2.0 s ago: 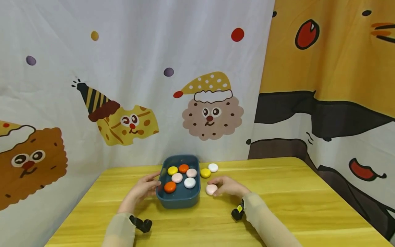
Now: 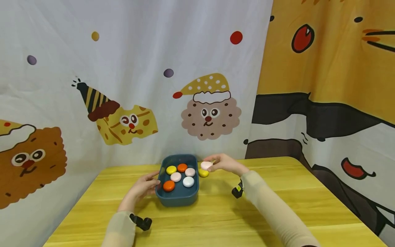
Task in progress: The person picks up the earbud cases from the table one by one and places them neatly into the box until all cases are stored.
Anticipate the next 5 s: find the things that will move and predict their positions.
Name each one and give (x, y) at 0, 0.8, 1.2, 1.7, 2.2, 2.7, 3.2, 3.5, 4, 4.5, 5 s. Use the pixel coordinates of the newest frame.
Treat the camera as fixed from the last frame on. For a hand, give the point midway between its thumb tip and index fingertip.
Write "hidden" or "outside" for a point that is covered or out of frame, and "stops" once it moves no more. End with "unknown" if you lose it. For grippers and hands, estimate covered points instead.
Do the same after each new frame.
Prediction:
pink earbud case: (207, 165) (198, 157) (194, 153) (188, 159) (182, 169) (176, 192) stops
right hand: (206, 166) (197, 157) (193, 154) (187, 160) (181, 170) (180, 171) (193, 161) (202, 157) (208, 161) (212, 166) (210, 166)

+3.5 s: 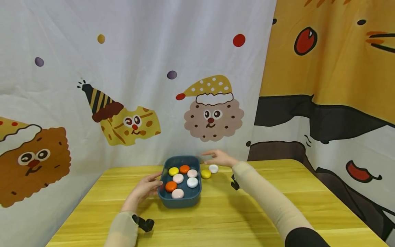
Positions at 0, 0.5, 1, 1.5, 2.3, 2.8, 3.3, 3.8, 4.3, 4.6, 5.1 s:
white earbud case: (214, 169) (214, 169) (214, 169) (213, 168) (214, 168) (217, 163) (217, 156) (215, 153) (214, 153) (212, 154) (204, 161)
right hand: (204, 159) (211, 163) (214, 167) (213, 168) (214, 170) (216, 165) (216, 157) (213, 154) (213, 155) (210, 155) (203, 163)

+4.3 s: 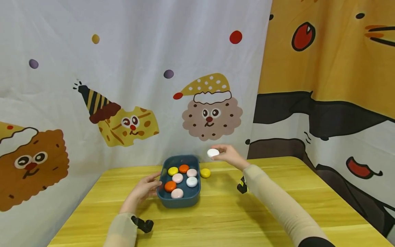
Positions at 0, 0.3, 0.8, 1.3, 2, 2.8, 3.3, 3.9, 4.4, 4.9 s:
white earbud case: (213, 152) (210, 153) (203, 160) (197, 169) (192, 180) (191, 193) stops
right hand: (212, 154) (209, 155) (202, 162) (195, 171) (190, 182) (191, 181) (199, 166) (205, 168) (204, 171) (202, 174)

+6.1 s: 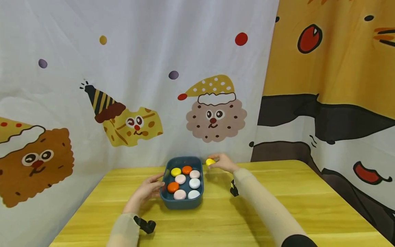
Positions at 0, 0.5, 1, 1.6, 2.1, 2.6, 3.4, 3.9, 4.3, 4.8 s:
yellow earbud case: (210, 162) (213, 157) (215, 149) (212, 144) (209, 141) (204, 143) (195, 152) (190, 161) (188, 163) (186, 169)
right hand: (209, 163) (211, 158) (213, 150) (211, 144) (208, 142) (202, 144) (193, 153) (188, 162) (186, 165) (183, 171)

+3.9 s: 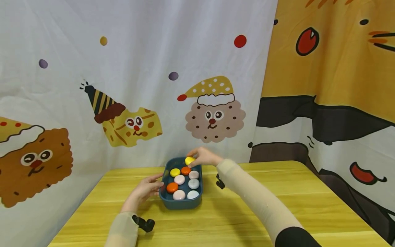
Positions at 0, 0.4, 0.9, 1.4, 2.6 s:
yellow earbud case: (189, 161) (187, 164) (185, 169) (184, 188) (184, 188)
right hand: (188, 162) (185, 166) (183, 171) (186, 171) (192, 165)

